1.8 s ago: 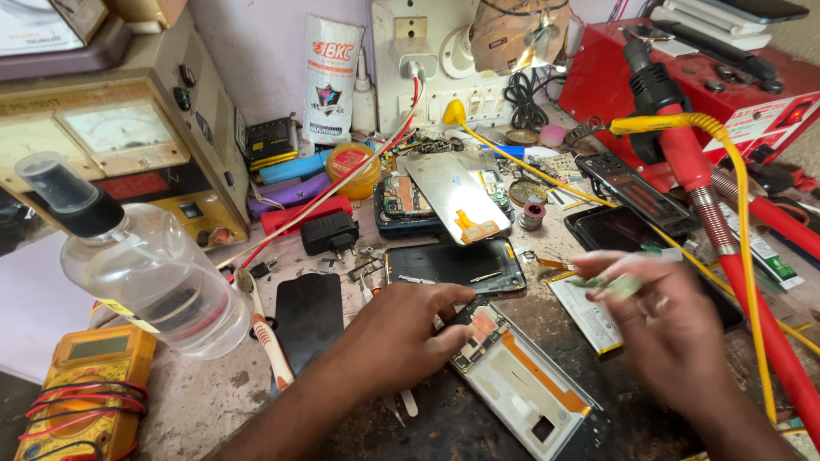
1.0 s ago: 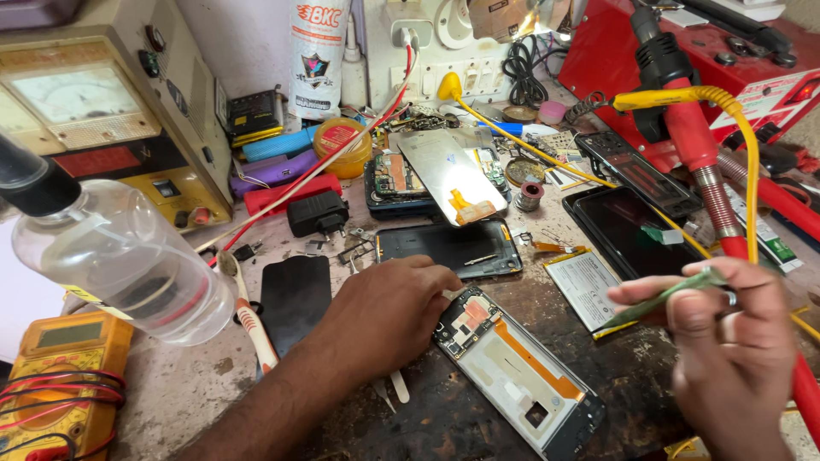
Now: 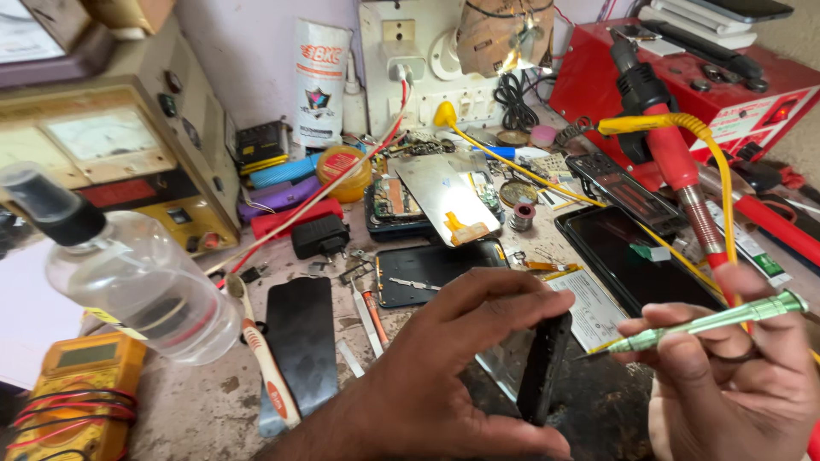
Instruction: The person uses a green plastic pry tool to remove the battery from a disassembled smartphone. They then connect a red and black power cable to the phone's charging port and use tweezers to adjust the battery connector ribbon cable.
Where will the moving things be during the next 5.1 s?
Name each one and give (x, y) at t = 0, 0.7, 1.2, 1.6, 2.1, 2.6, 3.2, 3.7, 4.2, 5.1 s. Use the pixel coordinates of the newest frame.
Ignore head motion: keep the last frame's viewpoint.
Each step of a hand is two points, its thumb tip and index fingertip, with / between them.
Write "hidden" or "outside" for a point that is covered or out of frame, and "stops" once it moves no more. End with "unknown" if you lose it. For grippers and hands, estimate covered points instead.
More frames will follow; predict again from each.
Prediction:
disassembled smartphone: (528, 359) (517, 321) (488, 327) (487, 328) (493, 320) (512, 314) (517, 317) (504, 318) (505, 309) (516, 326)
green screwdriver pry tool: (698, 325) (613, 366) (622, 359) (611, 359) (616, 356) (611, 343) (576, 293) hidden hidden hidden
left hand: (548, 459)/(560, 306) (549, 429)/(557, 307) (538, 430)/(563, 307) (523, 428)/(576, 332) (547, 401)/(558, 373) (513, 357)/(539, 326) (519, 373)/(534, 354) (512, 390)/(510, 375) (503, 383)/(515, 364) (386, 252)/(372, 238)
right hand: (670, 333)/(725, 291) (556, 400)/(570, 357) (574, 389)/(575, 354) (579, 382)/(574, 358) (586, 378)/(574, 365) (604, 364)/(588, 359) (576, 305)/(584, 296) (535, 249)/(543, 237) (435, 122)/(427, 110) (364, 185)/(357, 178)

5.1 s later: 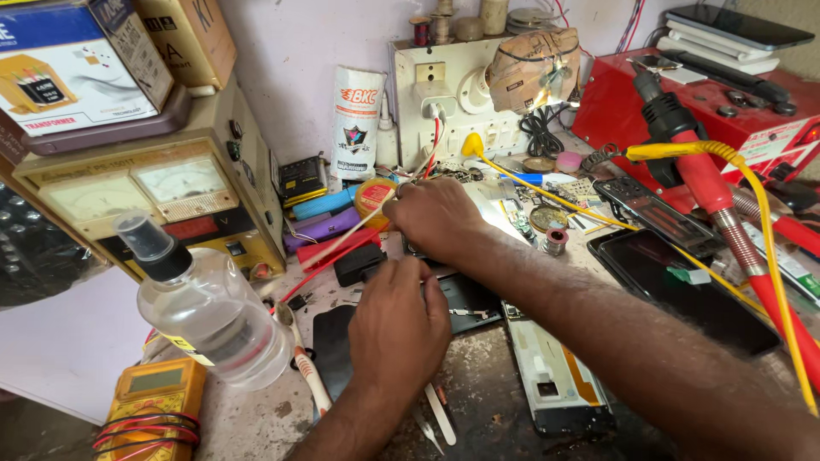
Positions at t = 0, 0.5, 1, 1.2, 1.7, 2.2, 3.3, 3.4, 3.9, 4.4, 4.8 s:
disassembled smartphone: (553, 365) (553, 365) (553, 365) (553, 365) (553, 365) (553, 365) (553, 365) (553, 365) (553, 365) (597, 341) (606, 335)
red charging cable: (352, 241) (436, 223) (493, 265) (608, 201) (636, 280) (724, 294) (411, 361) (406, 358) (487, 353) (479, 344) (472, 338)
left hand: (431, 284)/(417, 272) (387, 269)/(366, 236) (476, 276)/(471, 262) (450, 267)/(452, 254) (472, 279)/(487, 247) outside outside/(523, 426) outside/(520, 430) outside/(507, 431) (596, 362)/(565, 329) (634, 355)/(607, 318)
right hand: (404, 220)/(398, 214) (544, 167)/(526, 135) (545, 269)/(510, 234) (657, 205)/(635, 158) (683, 268)/(673, 257) (679, 291)/(658, 253) outside outside (540, 439)/(620, 353) (643, 425)/(632, 350) (621, 425)/(620, 358)

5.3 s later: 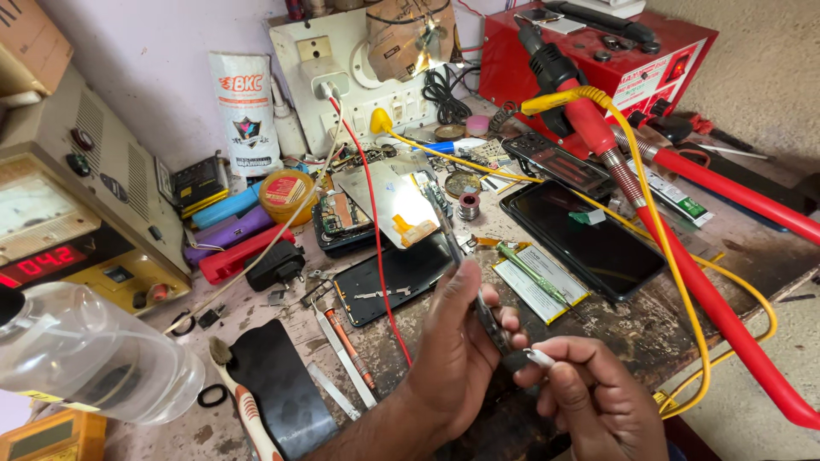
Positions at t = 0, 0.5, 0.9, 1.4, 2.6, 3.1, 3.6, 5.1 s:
disassembled smartphone: (471, 275) (469, 273) (464, 266) (466, 268) (501, 349) (498, 356) (501, 359) (479, 358)
red charging cable: (389, 314) (392, 315) (387, 313) (386, 317) (374, 287) (366, 290) (367, 291) (349, 280)
left hand: (467, 265)/(488, 279) (460, 267)/(484, 282) (516, 297)/(462, 257) (531, 306)/(482, 274) (438, 344)/(420, 285) (456, 394)/(419, 279) (458, 399)/(440, 321) (383, 343)/(419, 322)
right hand: (558, 367)/(543, 350) (539, 364)/(533, 353) (523, 372)/(523, 366) (524, 368)/(521, 355) (595, 377)/(598, 350) (609, 377)/(611, 353) (614, 381)/(612, 364) (531, 269)/(531, 255)

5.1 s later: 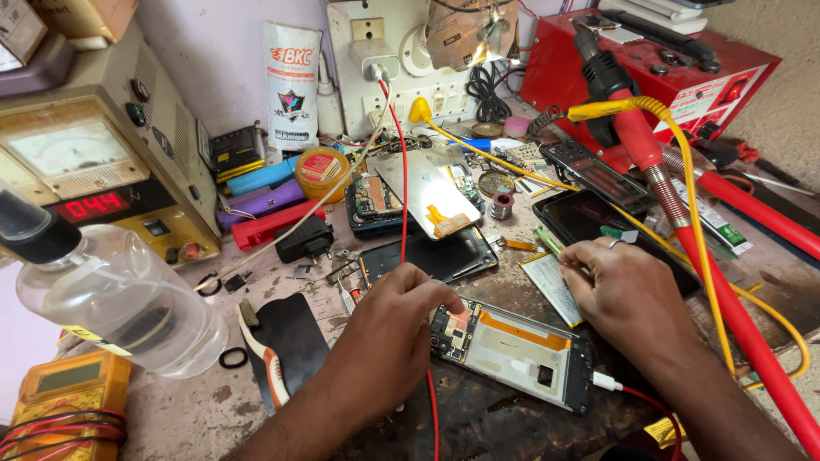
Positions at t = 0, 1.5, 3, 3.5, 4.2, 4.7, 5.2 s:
silver phone battery with yellow edges: (556, 287) (559, 262) (343, 250) (331, 251) (464, 381) (465, 385) (462, 390)
curved metal tweezers: (346, 298) (346, 298) (346, 298) (372, 315) (586, 295) (643, 312) (606, 301)
left hand: (415, 326)/(453, 311) (440, 307)/(445, 298) (295, 201)/(315, 204) (300, 200)/(319, 200) (486, 335)/(487, 334) (498, 365)/(511, 360) (498, 369)/(509, 366)
right hand: (565, 274)/(566, 261) (560, 279)/(587, 279) (472, 321)/(472, 306) (368, 325)/(390, 323) (594, 269)/(575, 234) (615, 316)/(587, 301) (567, 332)/(570, 314)

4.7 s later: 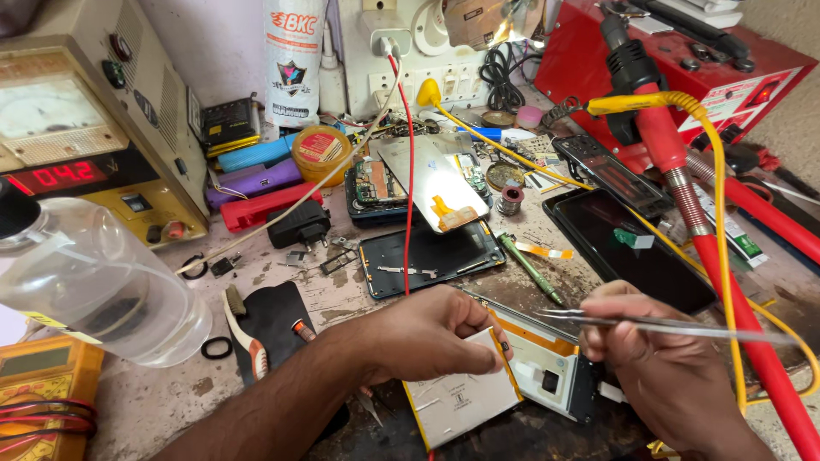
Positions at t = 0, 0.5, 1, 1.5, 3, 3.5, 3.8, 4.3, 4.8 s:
silver phone battery with yellow edges: (461, 388) (458, 392) (460, 394) (479, 389) (482, 405) (472, 392) (487, 376) (462, 383) (457, 388)
curved metal tweezers: (660, 327) (624, 314) (630, 309) (679, 348) (690, 358) (674, 302) (630, 328) (681, 338) (647, 337)
left hand: (498, 370)/(512, 365) (498, 373)/(508, 370) (495, 370)/(518, 351) (534, 340)/(526, 352) (536, 349)/(539, 359) (507, 286)/(491, 302) (523, 306)/(514, 309) (501, 365)/(514, 355) (498, 376)/(509, 367)
right hand: (623, 325)/(593, 307) (572, 339)/(576, 320) (580, 329)/(585, 312) (608, 349)/(625, 328) (642, 356)/(664, 337) (641, 342)/(614, 361) (542, 373)/(582, 384) (680, 328)/(629, 358) (563, 351)/(574, 334)

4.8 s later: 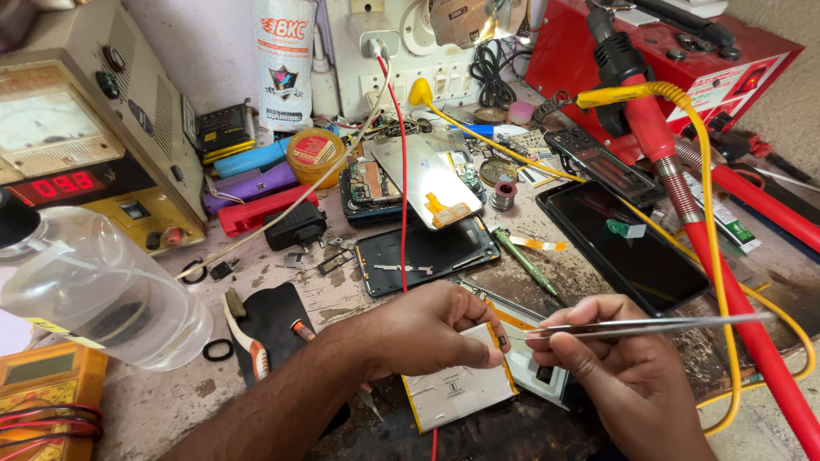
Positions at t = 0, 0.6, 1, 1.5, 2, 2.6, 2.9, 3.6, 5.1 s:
silver phone battery with yellow edges: (457, 380) (459, 382) (459, 384) (459, 383) (458, 381) (458, 380) (458, 380) (458, 382) (535, 295)
curved metal tweezers: (647, 325) (628, 333) (622, 319) (613, 308) (616, 311) (617, 312) (616, 312) (615, 308) hidden
left hand: (498, 368)/(509, 359) (502, 369)/(509, 361) (502, 371)/(509, 360) (500, 371)/(506, 361) (502, 369)/(508, 359) (502, 368)/(510, 358) (502, 369)/(510, 359) (502, 369)/(509, 359) (535, 310)/(529, 285)
right hand: (563, 341)/(573, 324) (544, 346)/(555, 335) (543, 345)/(553, 331) (540, 340)/(548, 325) (540, 342)/(550, 327) (541, 342)/(554, 327) (540, 343)/(552, 328) (539, 342)/(553, 328) (552, 320)/(547, 316)

